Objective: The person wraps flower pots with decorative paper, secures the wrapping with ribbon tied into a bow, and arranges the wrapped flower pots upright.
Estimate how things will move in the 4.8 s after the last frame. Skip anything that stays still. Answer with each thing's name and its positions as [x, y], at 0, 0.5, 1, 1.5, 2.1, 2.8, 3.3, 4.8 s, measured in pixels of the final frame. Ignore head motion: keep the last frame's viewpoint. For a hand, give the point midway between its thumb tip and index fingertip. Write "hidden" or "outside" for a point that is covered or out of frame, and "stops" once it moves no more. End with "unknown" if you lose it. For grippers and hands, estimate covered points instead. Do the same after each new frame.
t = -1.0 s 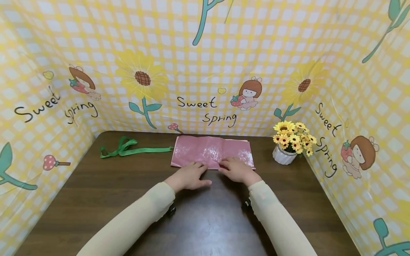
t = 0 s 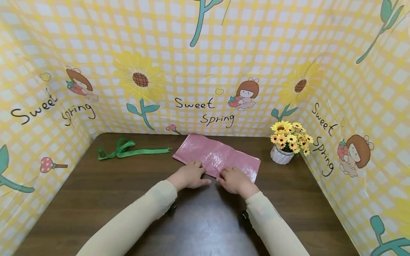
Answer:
pink wrapping paper: [217, 157] [221, 161] [220, 168] [219, 169] [220, 171] [227, 170] stops
left hand: [201, 175] [199, 173] [196, 177] [195, 176] [199, 177] [206, 174] [208, 170] [208, 169]
right hand: [212, 176] [210, 183] [212, 173] [214, 166] [216, 171] [223, 170] [229, 167] [239, 171]

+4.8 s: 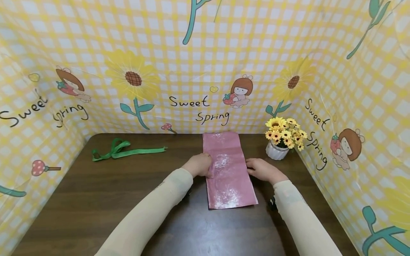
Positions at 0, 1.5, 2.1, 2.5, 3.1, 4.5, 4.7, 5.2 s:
pink wrapping paper: [226, 167] [226, 170] [227, 169] [223, 168] [204, 166] [204, 169] stops
left hand: [204, 168] [238, 158] [228, 145] [201, 142] [164, 153] [163, 176] [162, 181] [160, 179]

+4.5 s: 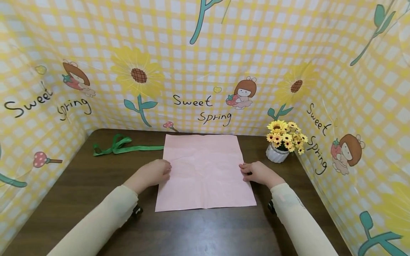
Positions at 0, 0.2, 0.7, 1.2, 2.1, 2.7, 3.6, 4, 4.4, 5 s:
white pot of yellow flowers: [283, 141] [283, 141] [283, 141] [283, 141] [283, 142] [282, 141] [257, 124] [225, 131] [210, 140] [208, 146]
left hand: [164, 173] [163, 178] [161, 177] [160, 178] stops
right hand: [234, 173] [234, 173] [234, 172] [235, 172] [271, 148] [271, 144] [241, 128] [213, 136] [201, 144] [198, 150]

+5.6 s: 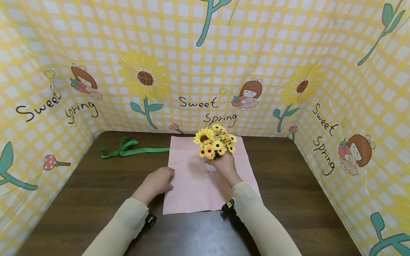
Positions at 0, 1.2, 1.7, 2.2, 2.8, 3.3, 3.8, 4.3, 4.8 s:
white pot of yellow flowers: [214, 148] [216, 148] [222, 148] [229, 148] [234, 151] [237, 151] [239, 152] [244, 158] [244, 159]
left hand: [167, 181] [168, 180] [168, 180] [176, 172] [212, 155] [214, 155] [215, 154] [220, 156] [221, 156]
right hand: [204, 152] [206, 153] [210, 151] [216, 149] [221, 149] [222, 151] [222, 164] [223, 151] [226, 154]

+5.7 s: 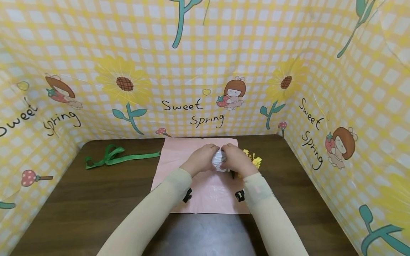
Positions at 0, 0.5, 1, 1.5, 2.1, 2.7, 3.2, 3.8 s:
pink wrapping paper: [201, 174] [201, 174] [201, 174] [200, 173] [199, 173] [199, 174] [195, 173] [188, 176]
white pot of yellow flowers: [233, 161] [233, 161] [233, 161] [233, 162] [233, 162] [233, 160] [229, 162] [221, 163]
left hand: [210, 158] [202, 153] [165, 156] [155, 161] [155, 168] [153, 170] [149, 167] [149, 158]
right hand: [214, 159] [214, 158] [214, 157] [214, 157] [214, 157] [214, 158] [210, 159] [202, 162]

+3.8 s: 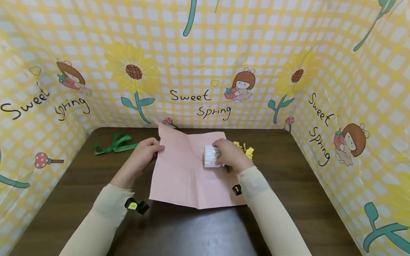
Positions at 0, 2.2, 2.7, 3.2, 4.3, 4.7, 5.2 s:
pink wrapping paper: [194, 167] [211, 171] [210, 170] [211, 169] stops
white pot of yellow flowers: [226, 156] [236, 154] [237, 154] [238, 154] [238, 164] stops
left hand: [157, 148] [197, 149] [194, 153] [196, 155] stops

